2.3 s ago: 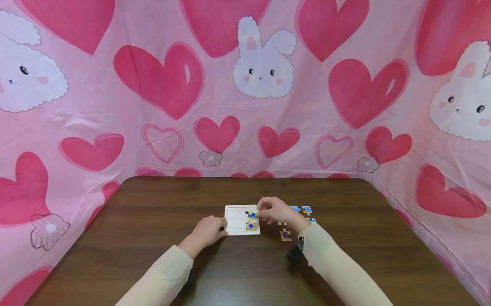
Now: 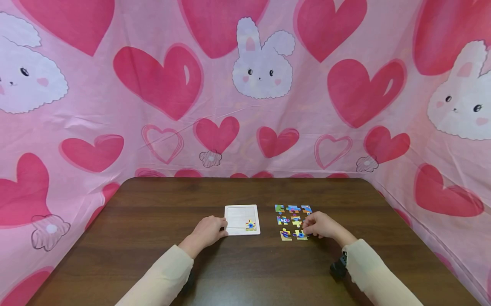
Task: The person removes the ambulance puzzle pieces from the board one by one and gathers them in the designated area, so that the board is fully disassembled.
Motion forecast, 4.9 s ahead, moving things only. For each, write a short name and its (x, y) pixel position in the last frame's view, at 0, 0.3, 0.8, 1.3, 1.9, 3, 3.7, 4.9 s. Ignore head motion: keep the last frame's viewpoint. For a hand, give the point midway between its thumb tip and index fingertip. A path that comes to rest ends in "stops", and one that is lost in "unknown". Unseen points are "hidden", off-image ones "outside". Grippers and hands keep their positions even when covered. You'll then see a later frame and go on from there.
right hand: (304, 233) (304, 234) (298, 218) (275, 209) (256, 218) (250, 228) (251, 228) (251, 223)

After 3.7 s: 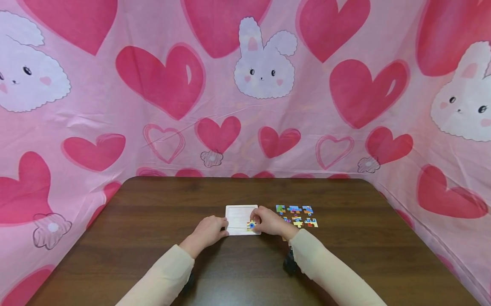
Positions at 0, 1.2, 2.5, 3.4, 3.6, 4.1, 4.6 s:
yellow corner puzzle piece with blue wheel: (252, 225) (251, 224) (280, 214) (315, 227) (318, 232) stops
right hand: (252, 228) (252, 223) (284, 212) (320, 225) (322, 229) stops

